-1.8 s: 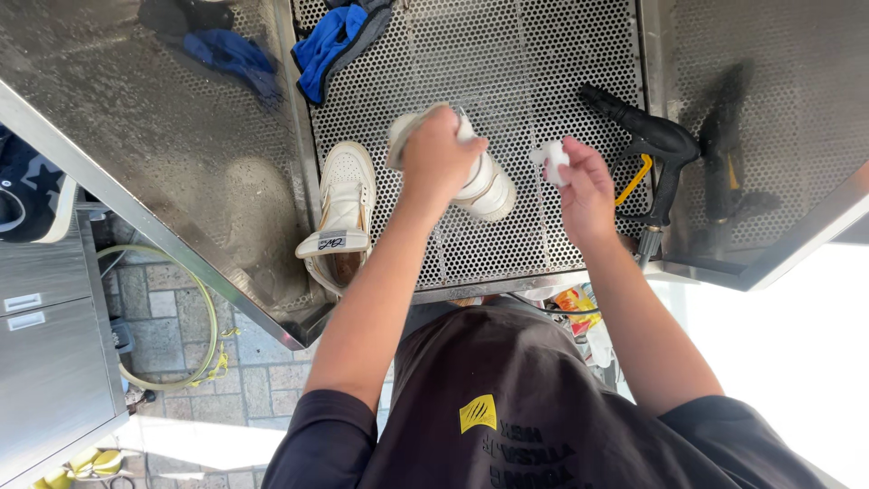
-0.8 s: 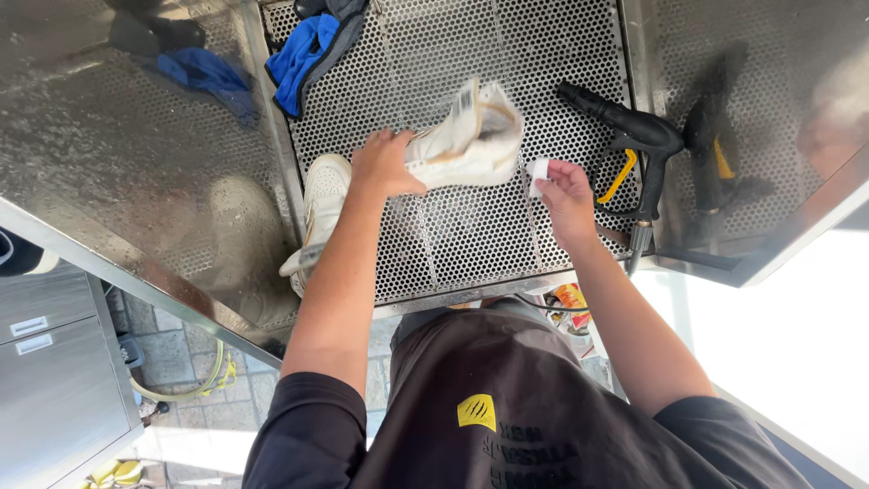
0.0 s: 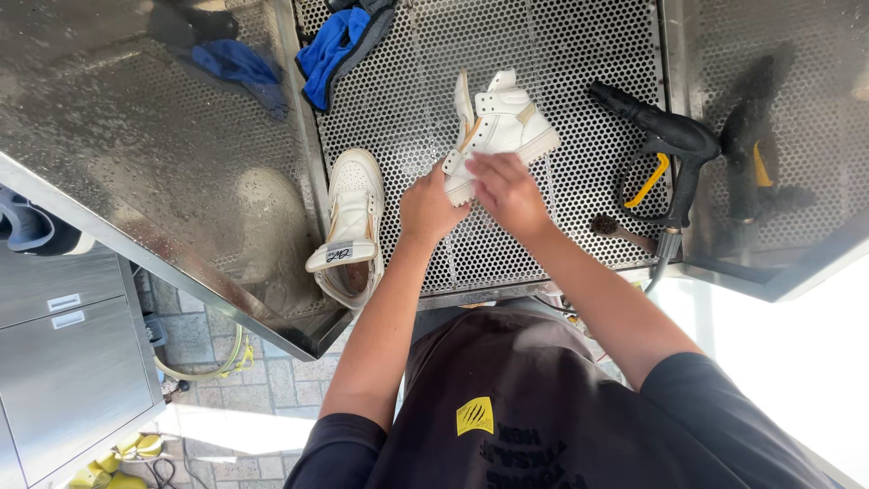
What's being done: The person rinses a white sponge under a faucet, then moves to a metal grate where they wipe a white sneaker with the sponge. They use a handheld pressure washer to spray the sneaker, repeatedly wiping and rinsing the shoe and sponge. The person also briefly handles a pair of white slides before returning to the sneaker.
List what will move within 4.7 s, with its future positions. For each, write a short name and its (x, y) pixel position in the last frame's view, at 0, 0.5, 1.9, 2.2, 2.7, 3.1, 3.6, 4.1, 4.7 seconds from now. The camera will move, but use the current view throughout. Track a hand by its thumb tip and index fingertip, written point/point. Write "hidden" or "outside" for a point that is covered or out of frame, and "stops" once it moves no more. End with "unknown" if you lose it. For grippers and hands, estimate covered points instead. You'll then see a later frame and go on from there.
white high-top sneaker: (497, 136) (492, 138) (474, 99) (480, 106) (487, 64) (473, 79) (450, 94) stops
black pressure washer gun with yellow trigger: (671, 130) (671, 130) (648, 186) (655, 217) (647, 213) (628, 212) (557, 268) (516, 281) (505, 267)
left hand: (469, 203)/(444, 161) (469, 205)/(440, 172) (484, 78)/(436, 25) (500, 71)/(462, 32) (462, 114)/(470, 103) (464, 138)/(447, 122) (444, 148)/(440, 145) stops
right hand: (479, 182)/(473, 161) (486, 187)/(482, 170) (633, 226)/(623, 217) (633, 261)/(622, 261) (625, 257)/(623, 258) (603, 249)/(607, 255) (546, 302)/(556, 301) (508, 311)/(521, 306) (501, 297)/(515, 287)

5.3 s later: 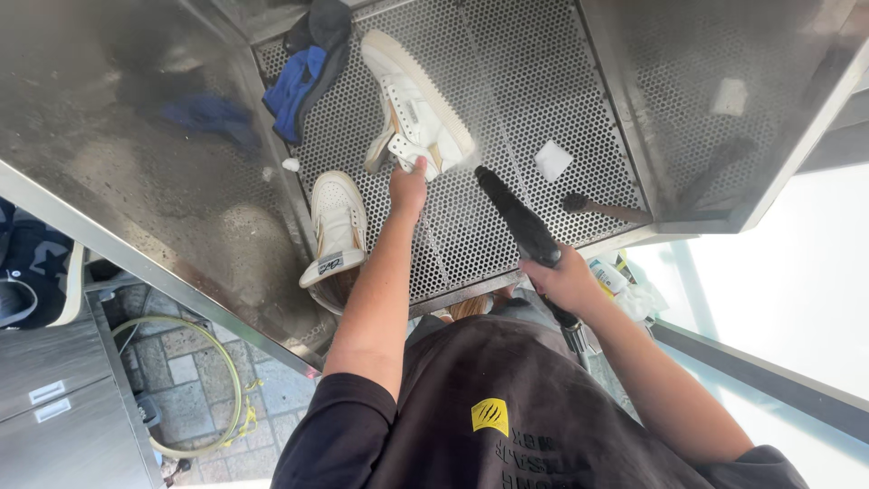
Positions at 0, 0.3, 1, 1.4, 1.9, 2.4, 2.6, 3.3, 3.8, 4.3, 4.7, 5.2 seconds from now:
white high-top sneaker: (415, 109) (417, 107) (420, 103) (438, 116) (438, 115) (438, 120) (437, 123) (432, 132) (474, 70) stops
black pressure washer gun with yellow trigger: (528, 231) (542, 219) (592, 234) (579, 219) (590, 194) (578, 191) (547, 230) (580, 233) (582, 250) (597, 242) (609, 247) (605, 254)
left hand: (422, 159)/(417, 154) (415, 158)/(408, 159) (427, 168)/(401, 101) (418, 185)/(429, 110) (420, 192)/(427, 116) (420, 179)/(426, 118) (423, 145)/(423, 120) (436, 167)/(397, 142) (481, 120)/(474, 107) (472, 117)/(481, 117) (486, 117)/(490, 117) (495, 118)/(494, 116)
right hand: (522, 265)/(529, 268) (537, 258)/(542, 263) (590, 276)/(589, 270) (574, 255)/(578, 254) (580, 234)/(584, 233) (572, 230)/(578, 234) (552, 266)/(556, 263) (572, 277)/(574, 272) (575, 293)/(581, 289) (587, 285)/(591, 283) (599, 290)/(603, 287) (600, 296)/(603, 292)

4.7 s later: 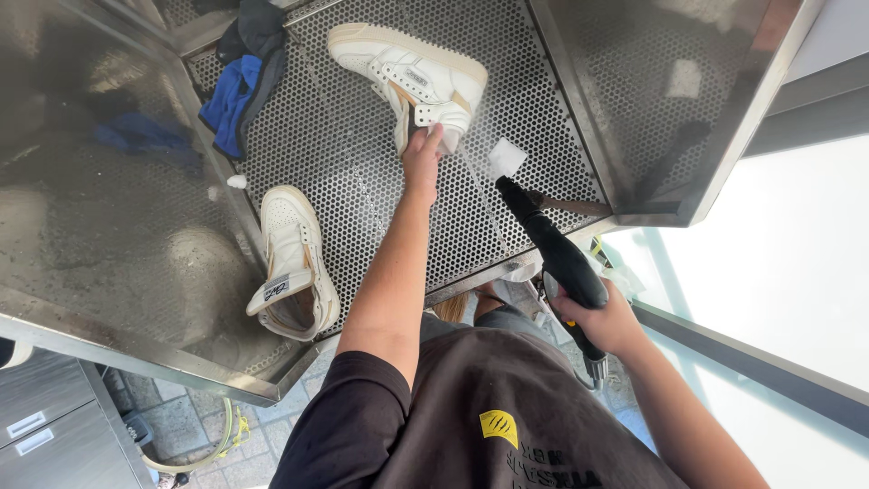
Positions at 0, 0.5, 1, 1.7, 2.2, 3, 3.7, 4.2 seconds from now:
white high-top sneaker: (418, 79) (416, 75) (414, 77) (411, 75) (409, 75) (412, 96) (413, 106) (415, 106)
black pressure washer gun with yellow trigger: (565, 258) (563, 264) (559, 264) (558, 260) (546, 260) (548, 250) (541, 256) (534, 252)
left hand: (436, 125)/(442, 124) (444, 128)/(444, 124) (428, 133)/(432, 126) (440, 134)/(435, 124) (456, 130)/(444, 107) (465, 105)/(451, 111) (434, 121)/(435, 121) (436, 118)/(437, 119)
right hand: (558, 304)/(562, 299) (560, 309)/(564, 304) (554, 311)/(560, 308) (554, 309)/(555, 301) (541, 304)/(546, 296) (533, 294)/(538, 286) (526, 297)/(534, 292) (521, 292)/(530, 291)

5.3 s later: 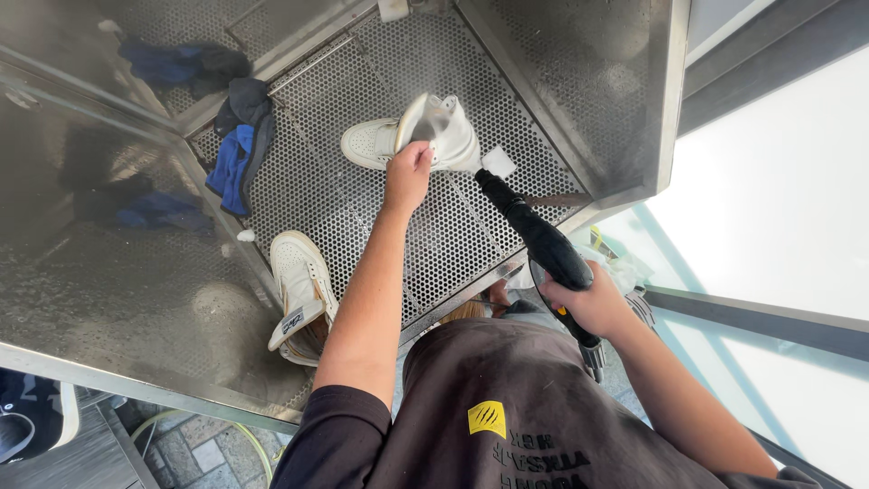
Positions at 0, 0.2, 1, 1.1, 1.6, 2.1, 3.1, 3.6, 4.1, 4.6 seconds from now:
white high-top sneaker: (413, 136) (410, 138) (372, 133) (355, 134) (355, 135) (357, 134) (356, 133) (359, 132) (356, 134) (395, 180)
left hand: (431, 151)/(430, 147) (440, 153)/(433, 147) (407, 139)/(409, 126) (395, 148)/(399, 136) (390, 158)/(396, 138) (389, 157)/(396, 140) (380, 168)/(397, 139) (378, 169)/(393, 134) (393, 157)/(396, 140) (451, 176)/(448, 153)

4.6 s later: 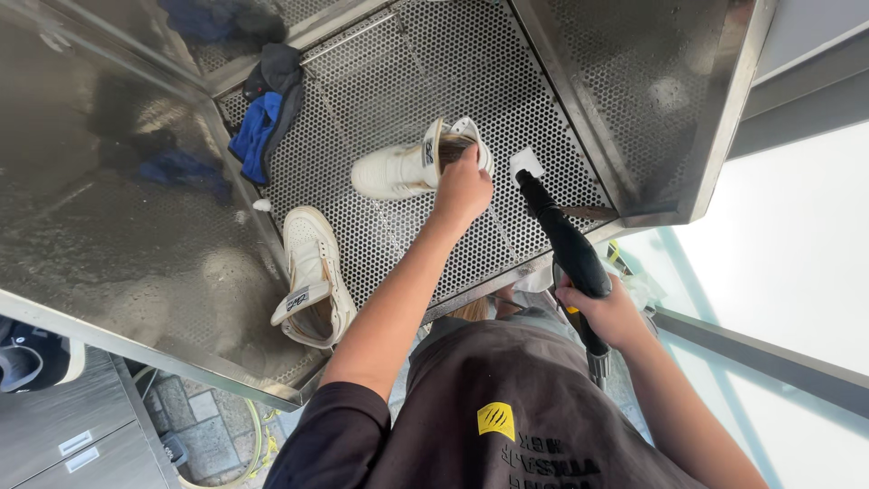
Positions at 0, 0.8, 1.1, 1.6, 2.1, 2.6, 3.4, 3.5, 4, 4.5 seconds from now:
white high-top sneaker: (420, 163) (394, 173) (403, 171) (402, 168) (404, 169) (404, 169) (448, 168) stops
black pressure washer gun with yellow trigger: (573, 251) (569, 236) (534, 226) (492, 223) (484, 211) (482, 211) (519, 220) (514, 223) (490, 214) (501, 206)
left hand: (477, 166)/(478, 143) (386, 100)/(368, 94) (408, 172)/(384, 157) (408, 178)/(385, 169) (412, 182)/(388, 171) (412, 180)/(388, 171) (472, 184)/(449, 170) (471, 186)/(448, 171) stops
right hand: (560, 295)/(563, 289) (559, 282)/(562, 274) (528, 274)/(533, 267) (487, 265)/(495, 263) (478, 256)/(488, 254) (480, 259)/(486, 257) (513, 264)/(523, 259) (509, 269)/(520, 263) (489, 260)/(500, 252) (497, 253)/(507, 247)

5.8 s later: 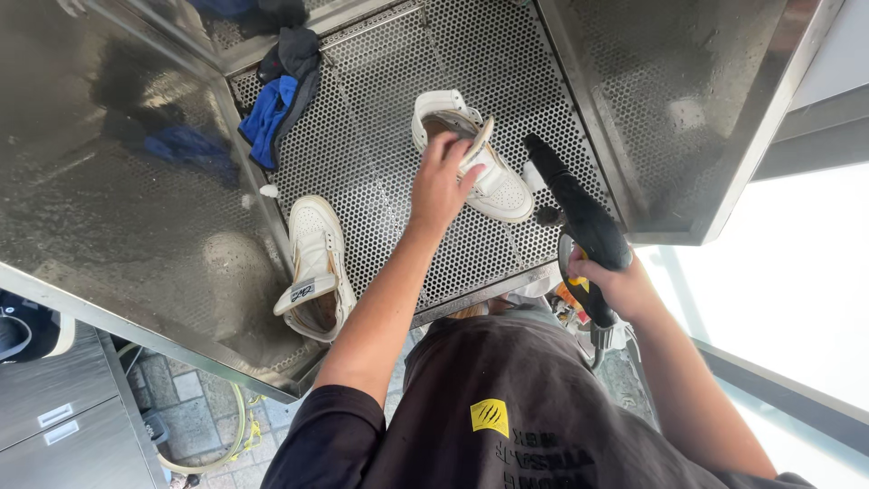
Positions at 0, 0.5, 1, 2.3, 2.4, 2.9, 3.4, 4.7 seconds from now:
white high-top sneaker: (475, 160) (438, 143) (399, 126) (395, 125) (397, 125) (394, 126) (397, 126) (427, 158)
black pressure washer gun with yellow trigger: (591, 221) (585, 239) (563, 264) (522, 252) (519, 252) (520, 251) (530, 261) (604, 256)
left hand: (480, 163)/(464, 140) (414, 120)/(409, 119) (377, 120)/(372, 105) (369, 117)/(372, 117) (370, 117)/(372, 116) (367, 117)/(370, 110) (368, 118)/(371, 110) (439, 146)/(436, 103)
right hand: (575, 270)/(575, 259) (574, 286)/(575, 277) (563, 311)/(565, 305) (526, 299)/(532, 292) (524, 299)/(531, 290) (523, 298)/(531, 290) (533, 306)/(542, 303) (598, 302)/(601, 291)

